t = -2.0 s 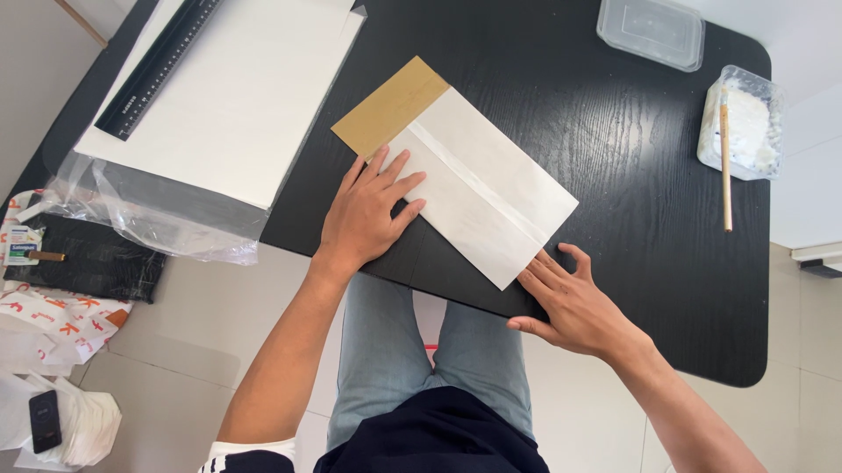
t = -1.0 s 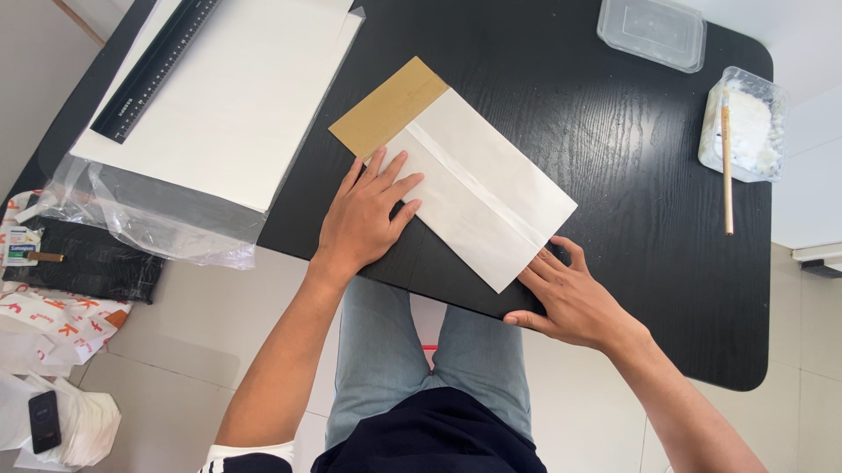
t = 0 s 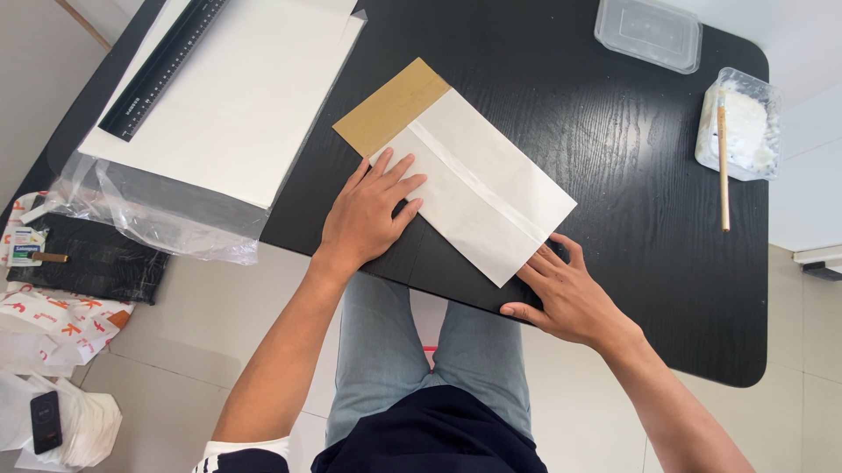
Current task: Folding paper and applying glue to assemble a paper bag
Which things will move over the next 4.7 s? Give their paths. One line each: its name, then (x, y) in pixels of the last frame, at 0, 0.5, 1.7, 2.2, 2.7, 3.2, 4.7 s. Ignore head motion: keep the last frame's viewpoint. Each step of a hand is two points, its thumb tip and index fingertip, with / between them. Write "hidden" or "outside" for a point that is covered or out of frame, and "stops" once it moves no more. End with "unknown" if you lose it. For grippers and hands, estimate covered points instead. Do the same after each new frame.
left hand: (423, 201)/(424, 180) (421, 200)/(422, 179) (477, 312)/(481, 257) (481, 315)/(484, 264) (494, 324)/(510, 288) (442, 234)/(440, 207) (430, 219)/(438, 196)
right hand: (496, 311)/(498, 258) (492, 318)/(498, 273) (499, 313)/(500, 259) (520, 302)/(515, 250) (519, 304)/(516, 251) (504, 311)/(497, 250) (493, 306)/(488, 250)

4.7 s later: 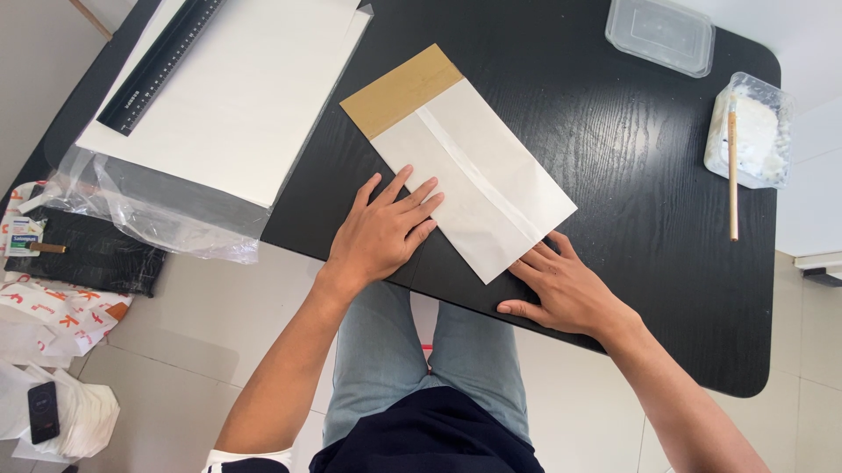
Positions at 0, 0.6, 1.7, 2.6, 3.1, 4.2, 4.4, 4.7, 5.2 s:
white paper bag with brown cardboard insert: (458, 163) (458, 162) (457, 161) (441, 149) (440, 154) (447, 155) stops
left hand: (435, 222)/(443, 198) (437, 224)/(442, 199) (439, 221)/(443, 200) (424, 202)/(432, 195) (427, 197)/(429, 194) (498, 197)/(500, 193) (497, 197)/(500, 193) (488, 199)/(491, 194) (476, 191)/(469, 190)
right hand: (496, 310)/(492, 253) (495, 312)/(494, 260) (486, 304)/(497, 259) (474, 265)/(494, 240) (462, 266)/(469, 197) (445, 289)/(444, 247) (445, 289)/(445, 249) (444, 289)/(443, 246) (444, 289)/(451, 257)

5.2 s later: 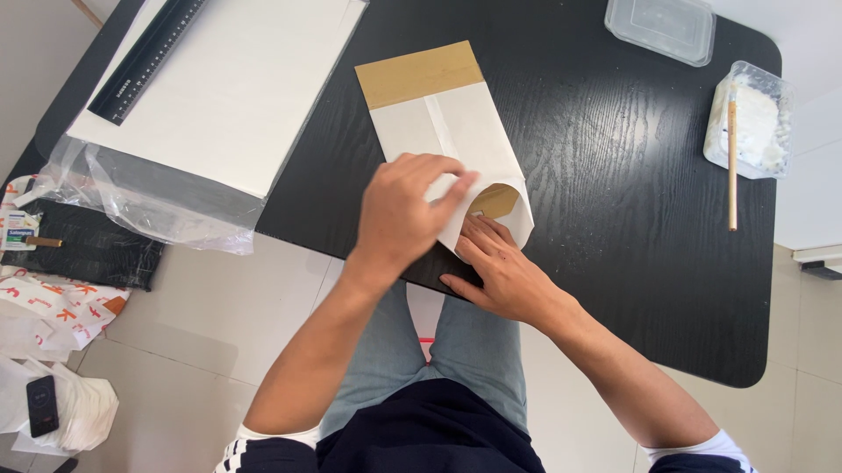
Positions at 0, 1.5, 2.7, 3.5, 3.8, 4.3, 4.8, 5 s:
white paper bag with brown cardboard insert: (443, 146) (451, 151) (446, 154) (448, 154) (452, 157) (459, 162) stops
left hand: (473, 180)/(466, 179) (537, 189)/(517, 196) (417, 224)/(412, 216) (419, 226)/(416, 220) (417, 221)/(417, 220) (422, 222)/(427, 220) stops
right hand: (441, 280)/(449, 248) (445, 276)/(457, 256) (434, 273)/(453, 255) (446, 277)/(462, 259) (446, 282)/(463, 265) (470, 312)/(454, 305) (476, 300)/(447, 299) (475, 298)/(448, 302)

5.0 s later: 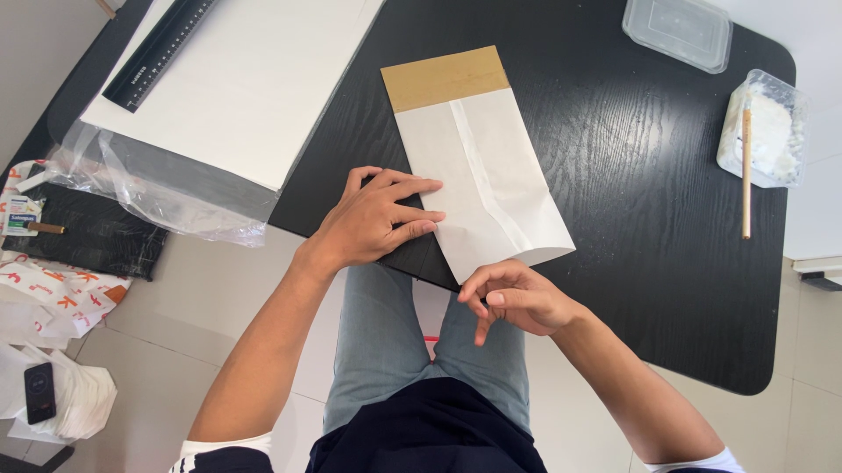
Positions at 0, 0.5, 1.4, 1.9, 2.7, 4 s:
left hand: (439, 226)/(444, 220) (434, 222)/(427, 223) (431, 218)/(422, 224) (434, 224)/(433, 226) (439, 215)/(430, 224) (448, 219)/(444, 222)
right hand: (488, 299)/(461, 303) (510, 301)/(487, 306) (483, 293)/(494, 269) (487, 289)/(506, 296) (485, 290)/(487, 274) (487, 283)/(478, 242)

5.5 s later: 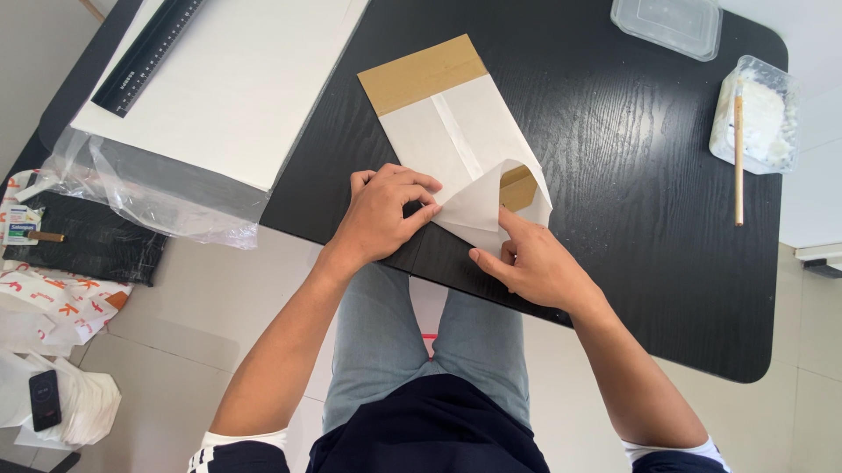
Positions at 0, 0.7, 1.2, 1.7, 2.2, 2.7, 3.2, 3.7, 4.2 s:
left hand: (437, 208)/(433, 214) (437, 208)/(433, 207) (522, 196)/(495, 157) (493, 192)/(497, 194) (500, 185)/(511, 183) (494, 196)/(494, 202) (448, 173)/(449, 166) (430, 190)/(432, 190) (488, 231)/(486, 194)
right hand: (480, 252)/(484, 235) (482, 259)/(479, 215) (477, 260)/(483, 222) (467, 263)/(479, 241) (464, 267)/(479, 249) (463, 265)/(480, 250) (461, 261)/(473, 229) (462, 257)/(470, 216) (588, 242)/(577, 209)

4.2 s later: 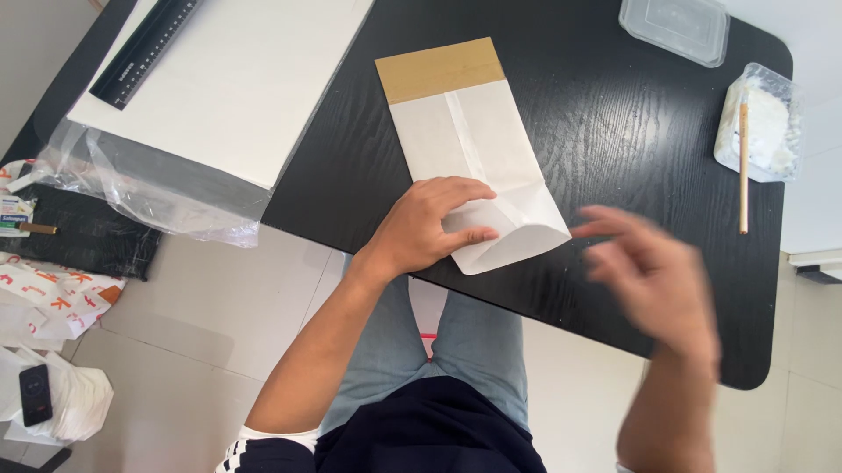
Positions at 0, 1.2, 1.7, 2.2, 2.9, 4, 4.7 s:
wooden-handled glue brush: (743, 160) hidden hidden hidden (729, 205) (725, 220) (695, 250)
left hand: (496, 235)/(493, 197) (513, 251)/(517, 216) (512, 248)/(515, 218) (508, 241)/(509, 216) (507, 234)/(509, 209) (508, 227)/(513, 216) (509, 225)/(516, 209)

